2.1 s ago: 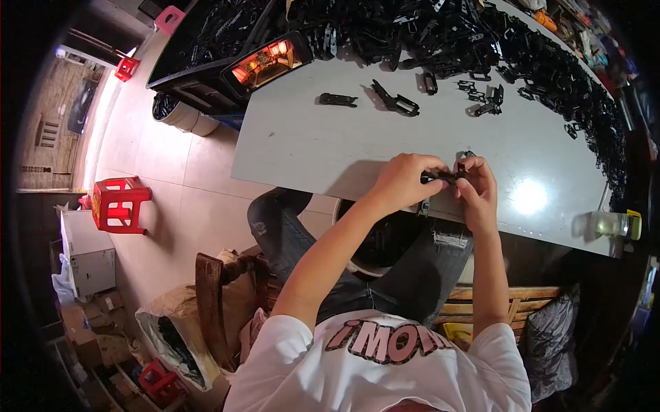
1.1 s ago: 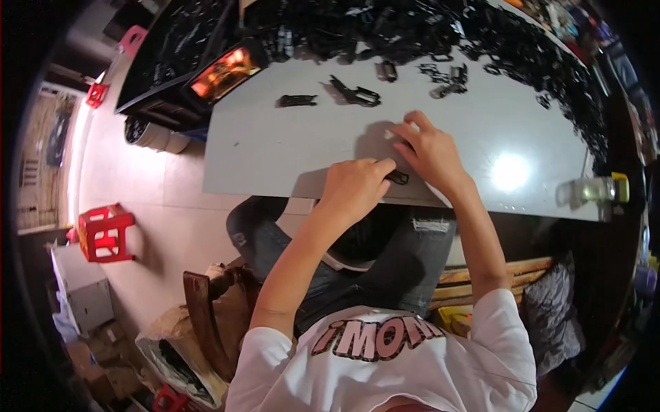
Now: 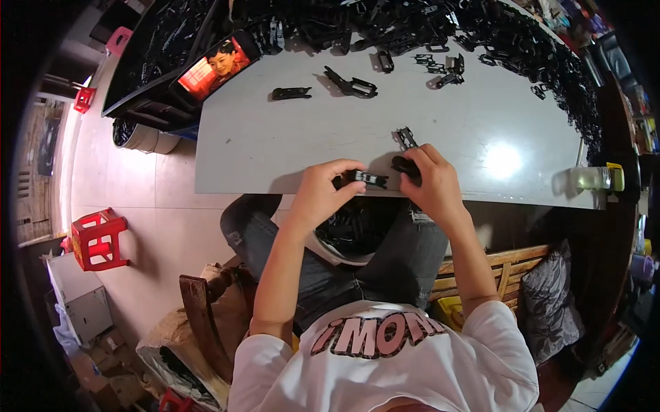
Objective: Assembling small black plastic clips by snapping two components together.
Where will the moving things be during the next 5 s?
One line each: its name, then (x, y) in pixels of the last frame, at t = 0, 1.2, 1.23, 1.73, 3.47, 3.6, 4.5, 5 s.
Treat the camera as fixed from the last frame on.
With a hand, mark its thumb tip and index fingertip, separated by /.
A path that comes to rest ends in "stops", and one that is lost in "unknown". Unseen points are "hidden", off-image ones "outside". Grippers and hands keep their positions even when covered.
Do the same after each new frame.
black plastic clip lever: (292, 93) (292, 93) (292, 93) (289, 94) (349, 156) (350, 156) (352, 161) (363, 207)
black plastic clip frame: (443, 81) (443, 81) (443, 81) (446, 105) (373, 159) (374, 157) hidden hidden
left hand: (359, 188)/(361, 170) (360, 179)/(364, 166) (356, 175)/(359, 165) (280, 111)/(274, 87) (355, 161)/(354, 142) (355, 162)/(356, 142) (360, 159)/(362, 142) (370, 209)/(376, 194)
right hand: (407, 174)/(406, 157) (393, 173)/(398, 164) (400, 159)/(401, 151) (454, 103)/(452, 100) (382, 163)/(380, 143) (381, 163)/(378, 143) (372, 174)/(367, 153) (383, 216)/(387, 201)

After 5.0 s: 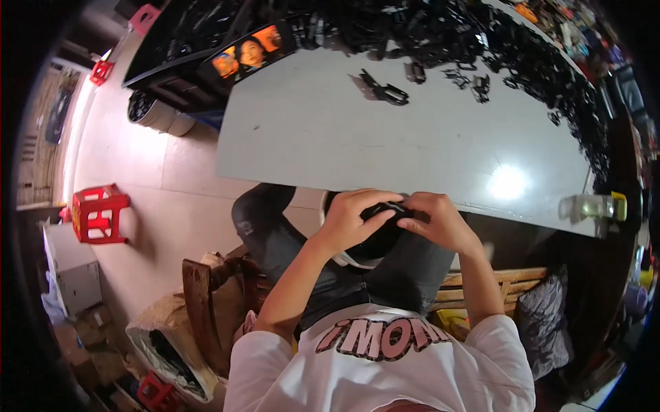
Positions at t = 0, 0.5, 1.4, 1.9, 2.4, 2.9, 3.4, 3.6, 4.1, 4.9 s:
black plastic clip lever: (371, 84) (371, 84) (377, 139) (379, 143) (394, 142) (393, 151) (392, 152) (393, 151) (395, 151) (399, 150)
black plastic clip frame: (417, 72) (417, 72) (417, 72) (420, 69) (411, 84) (446, 94) (468, 137) (466, 145) (431, 147) (418, 164)
small clip insert: hidden (477, 101) (428, 143) (429, 145) (429, 145) (429, 145) (429, 145) (429, 145) hidden hidden
left hand: (391, 212)/(398, 198) (375, 118)/(382, 99) (373, 137)/(372, 124) (378, 142)/(378, 129) (386, 139)/(388, 124) (392, 150)/(394, 138) (392, 150)/(394, 137) (389, 151)/(392, 135) (390, 149)/(393, 133) (398, 151)/(399, 133)
right hand: (401, 220)/(406, 206) (465, 94)/(465, 86) (430, 139)/(436, 133) (427, 81)/(426, 61) (414, 141)/(408, 118) (442, 101)/(435, 87) (466, 134)/(470, 128) (457, 144)/(465, 137) (427, 148)/(438, 142) (402, 160)/(412, 147)

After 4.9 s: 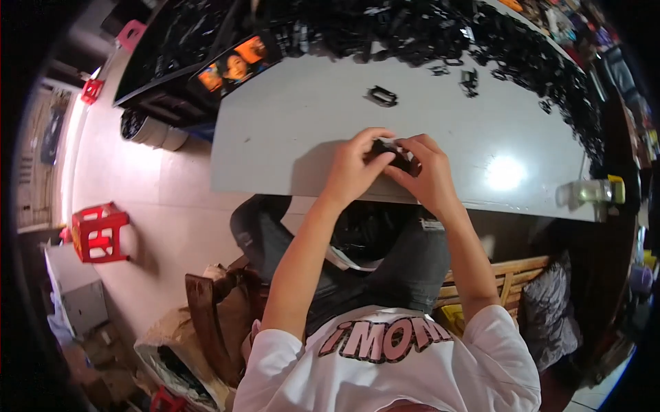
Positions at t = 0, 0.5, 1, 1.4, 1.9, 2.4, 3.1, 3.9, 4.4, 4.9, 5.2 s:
black plastic clip lever: (390, 152) (364, 148) hidden hidden hidden hidden hidden hidden hidden hidden hidden
black plastic clip frame: (383, 96) (383, 96) (383, 96) (383, 96) (383, 96) (383, 96) (383, 96) (383, 96) (383, 96) (380, 102) (411, 156)
small clip insert: hidden (468, 79) (449, 123) (442, 124) (442, 124) (442, 124) (442, 124) hidden hidden hidden hidden
small clip insert: (439, 70) (439, 70) (439, 70) (439, 70) (447, 93) (442, 122) stops
black plastic clip frame: (473, 80) (473, 80) (473, 80) (473, 80) (473, 80) (476, 81) (472, 117) (407, 158) hidden hidden hidden
black plastic clip lever: hidden hidden hidden hidden hidden (373, 155) (388, 170) (382, 156) (390, 163) (324, 136) hidden
black plastic clip lever: hidden hidden hidden hidden (356, 100) (338, 99) stops
left hand: (389, 153)/(388, 135) (361, 138)/(360, 129) (359, 92)/(361, 79) (382, 59)/(376, 45) (347, 107)/(347, 92) (365, 157)/(371, 141) (383, 154)/(382, 164) (383, 145)/(382, 149) (392, 164)/(392, 144) (331, 119)/(329, 111) (336, 115)/(328, 100)
right hand: (394, 162)/(402, 148) (450, 98)/(455, 95) (443, 123)/(443, 116) (452, 104)/(451, 97) (449, 97)/(445, 87) (481, 85)/(477, 74) (469, 121)/(468, 108) (407, 166)/(401, 146) (400, 179)/(407, 164) (387, 118)/(366, 100) (409, 160)/(409, 142)

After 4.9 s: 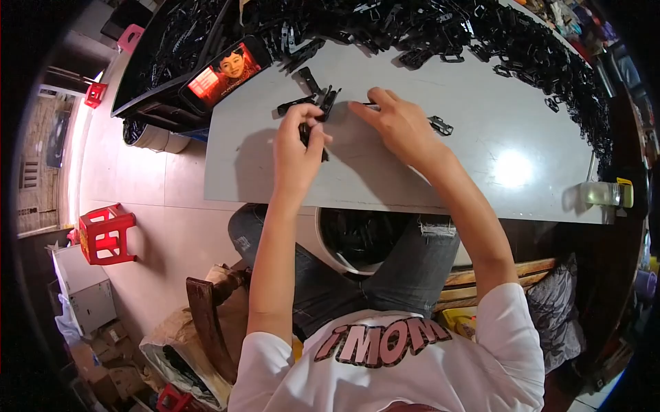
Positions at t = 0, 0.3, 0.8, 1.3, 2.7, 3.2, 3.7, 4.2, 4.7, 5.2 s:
black plastic clip frame: (371, 105) (404, 162) (446, 125) (395, 160) hidden hidden hidden hidden hidden hidden
black plastic clip lever: (327, 102) (329, 101) (363, 150) (368, 158) hidden hidden hidden hidden hidden hidden
bunch of black clip parts: hidden hidden hidden hidden hidden hidden (576, 119) (572, 110) (548, 115) (458, 95)
left hand: (320, 125)/(318, 116) (327, 118)/(319, 104) (356, 153)/(356, 144) (375, 158)/(378, 149) (361, 209)/(368, 189) (303, 137)/(294, 103) (294, 150)/(292, 117) (294, 148)/(283, 119) (298, 149)/(303, 114) (361, 162)/(375, 132)
right hand: (381, 120)/(357, 103) (404, 165)/(404, 146) (445, 131)/(449, 117) (401, 166)/(397, 147) (436, 176)/(433, 165) (555, 122)/(555, 117) (585, 99)/(597, 104) (575, 100)/(580, 99) (550, 109)/(558, 105) (452, 87)/(460, 67)

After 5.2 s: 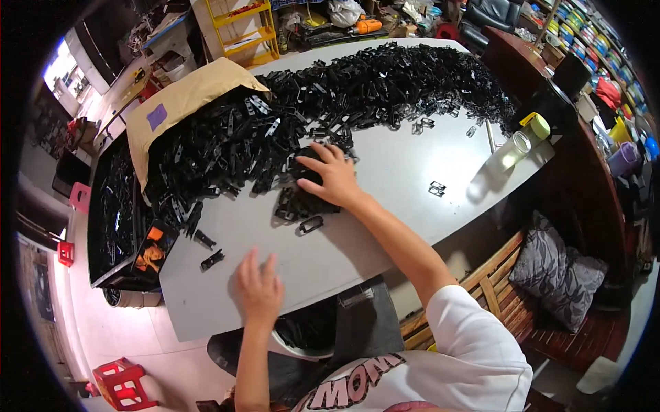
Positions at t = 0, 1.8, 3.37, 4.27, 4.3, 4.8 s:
black plastic clip lever: (212, 260) (212, 260) (212, 260) (221, 263) (226, 265) (287, 296)
bunch of black clip parts: (306, 191) (258, 215) (258, 215) hidden hidden hidden
bunch of black clip parts: hidden (378, 94) (354, 191) (349, 209) stops
left hand: (268, 279)/(263, 254) (385, 247)/(395, 227) (333, 209)/(306, 176) (222, 270)/(216, 262) (225, 272)/(220, 264) (283, 297)/(284, 289)
right hand: (307, 181)/(306, 158) (373, 75)/(381, 62) (357, 188)/(362, 167) (338, 261)/(327, 254) (353, 250)/(342, 242) (378, 211)/(375, 207)

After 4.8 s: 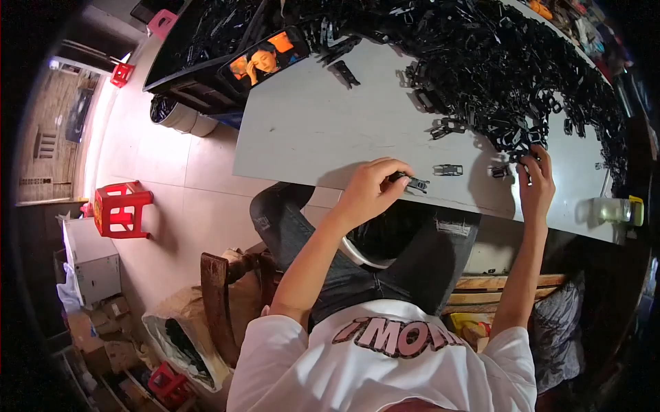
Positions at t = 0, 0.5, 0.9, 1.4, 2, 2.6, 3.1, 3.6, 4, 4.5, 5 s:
black plastic clip lever: (345, 74) (345, 74) (345, 74) (345, 74) (345, 74) (345, 74) (347, 73) (393, 140) (396, 161) stops
black plastic clip frame: (501, 171) (488, 184) (477, 184) (449, 171) (422, 186) hidden hidden hidden hidden hidden hidden
tangled black clip parts: (447, 128) (447, 128) (447, 128) (447, 128) (447, 128) (447, 128) (443, 136) (470, 119) hidden hidden hidden
left hand: (405, 181)/(410, 173) (406, 182)/(410, 175) (408, 188)/(408, 180) (410, 190)/(408, 181) (409, 189)/(409, 172) (403, 182)/(410, 170) (338, 87)/(346, 69) (387, 147)/(389, 130) (393, 165)/(395, 152) stops
right hand: (525, 164)/(526, 159) (497, 185)/(496, 168) (480, 192)/(483, 176) (456, 180)/(457, 161) (425, 196)/(420, 175) (417, 194)/(419, 189) (445, 145)/(443, 129) (479, 121)/(477, 106) (477, 83)/(475, 66) (469, 108)/(459, 93) (456, 164)/(453, 160)

